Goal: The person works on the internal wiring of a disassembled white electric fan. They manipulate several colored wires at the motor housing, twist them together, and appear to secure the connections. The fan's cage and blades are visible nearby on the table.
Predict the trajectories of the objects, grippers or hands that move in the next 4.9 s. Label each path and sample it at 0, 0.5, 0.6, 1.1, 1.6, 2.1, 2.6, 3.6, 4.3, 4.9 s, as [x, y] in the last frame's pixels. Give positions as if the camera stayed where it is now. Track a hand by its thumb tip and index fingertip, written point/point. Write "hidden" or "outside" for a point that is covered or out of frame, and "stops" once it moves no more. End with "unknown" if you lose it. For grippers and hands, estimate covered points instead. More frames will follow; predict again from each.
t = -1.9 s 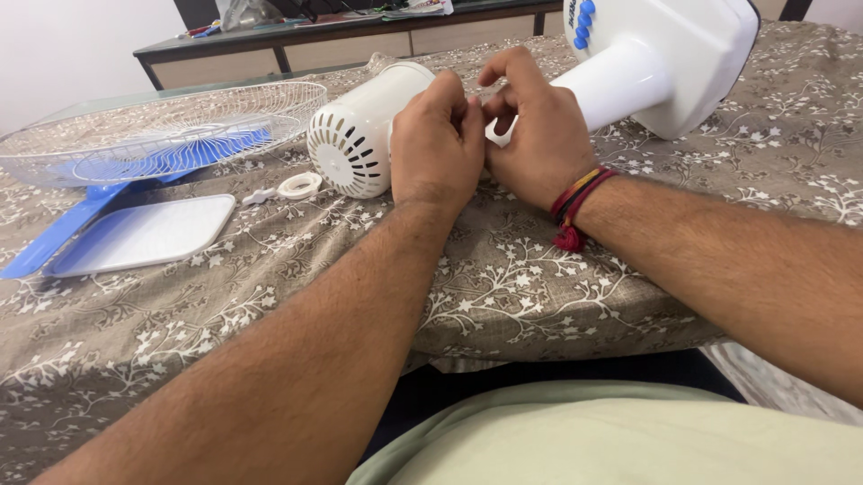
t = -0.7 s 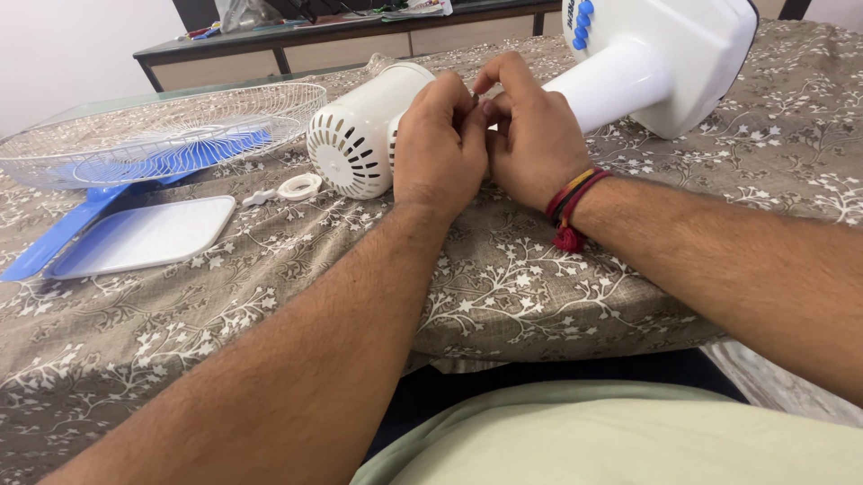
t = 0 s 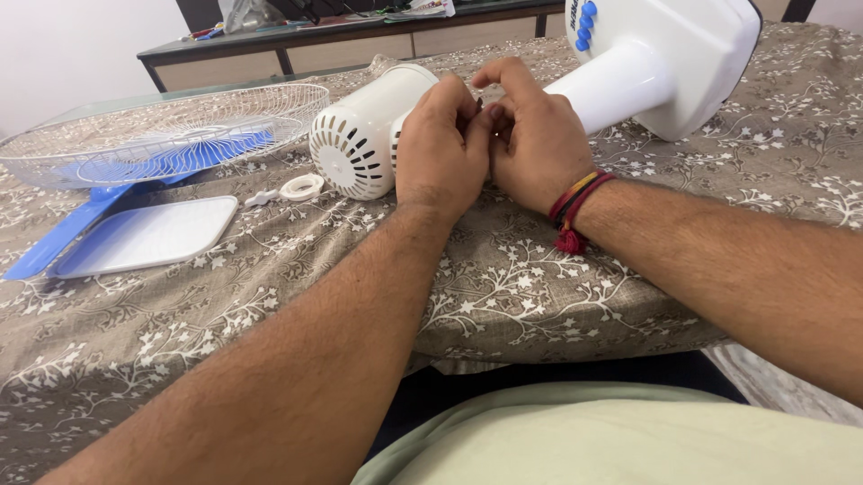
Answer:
white electric fan body: [576, 98] [574, 98] [574, 98] [577, 99] [575, 96] [581, 95] [575, 98] [580, 98] [576, 97] [510, 132]
left hand: [491, 107]/[465, 117] [490, 103]/[464, 110] [490, 110]/[475, 109] [486, 114]/[468, 123] [484, 109]/[492, 106] [474, 111]/[473, 104] [501, 111]/[488, 102] [486, 110]/[462, 122] [489, 113]/[471, 111] [461, 106]/[460, 149]
right hand: [491, 121]/[481, 81] [487, 118]/[477, 75] [490, 121]/[476, 74] [488, 126]/[488, 81] [484, 138]/[480, 61] [480, 142]/[491, 61] [485, 123]/[490, 79] [488, 130]/[489, 65] [494, 129]/[488, 77] [526, 107]/[522, 86]

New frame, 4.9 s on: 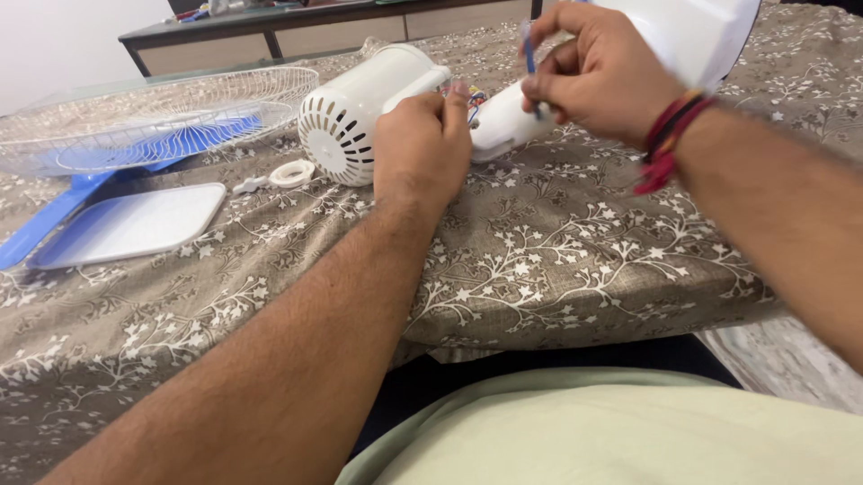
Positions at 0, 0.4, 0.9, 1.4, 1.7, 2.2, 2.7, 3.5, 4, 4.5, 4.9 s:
white electric fan body: [510, 116] [540, 96] [521, 91] [509, 19] [517, 21] [510, 24] [509, 37] [491, 83] [493, 100] [495, 73] [500, 71]
small blue screwdriver: [531, 65] [593, 148] [593, 148] [593, 148] [593, 148] [593, 148] [593, 148] [593, 148] [593, 148] [593, 148] [597, 158]
left hand: [459, 88]/[458, 134] [444, 98]/[452, 108] [448, 118]/[440, 110] [452, 120]/[402, 27] [397, 86]/outside [388, 81]/outside [397, 25]/[349, 33] [406, 108]/[290, 4] [399, 105]/[361, 51] [394, 76]/[395, 61] [464, 127]/[449, 93]
right hand: [527, 89]/[523, 66] [574, 133]/[579, 109] [523, 111]/[493, 71] [516, 66]/[481, 23] [524, 64]/[493, 28] [530, 68]/[523, 24] unknown

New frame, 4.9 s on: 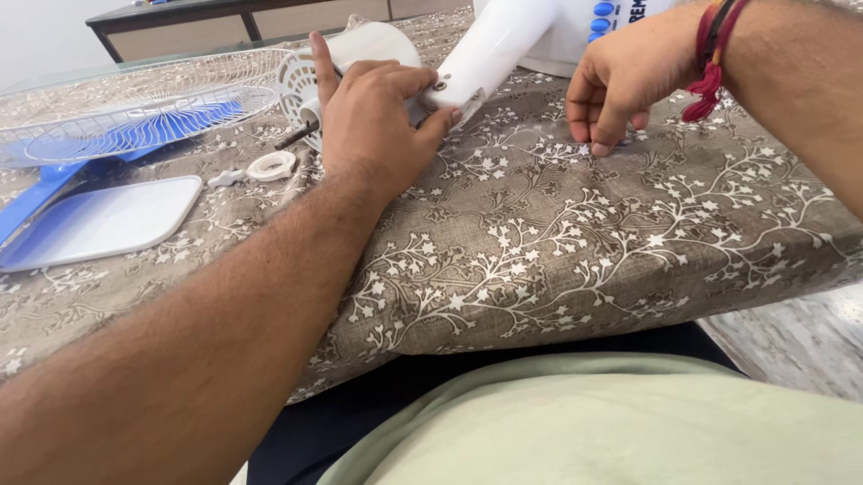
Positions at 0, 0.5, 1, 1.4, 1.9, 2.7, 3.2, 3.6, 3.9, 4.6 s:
white electric fan body: [491, 51] [489, 56] [493, 58] [491, 60] [480, 89] [466, 96] [468, 93] [465, 93] [461, 114] [482, 86]
small blue screwdriver: [591, 140] [547, 82] [466, 55] [450, 62] [451, 77] [458, 71] [460, 73] [466, 76] hidden hidden
left hand: [454, 111]/[438, 76] [454, 100]/[436, 80] [451, 99]/[437, 82] [453, 99]/[436, 80] [455, 103]/[439, 85] [449, 88]/[438, 83] [452, 94]/[440, 84] [452, 94]/[442, 84] [450, 99]/[442, 81] [451, 107]/[441, 79]
right hand: [596, 157]/[593, 141] [548, 86]/[543, 93] [490, 39]/[507, 49] [538, 15]/[561, 19] [466, 64]/[477, 76] [459, 62]/[461, 73] [461, 60]/[475, 74] [466, 56]/[466, 77] [447, 40]/[451, 56] [447, 51]/[448, 56]

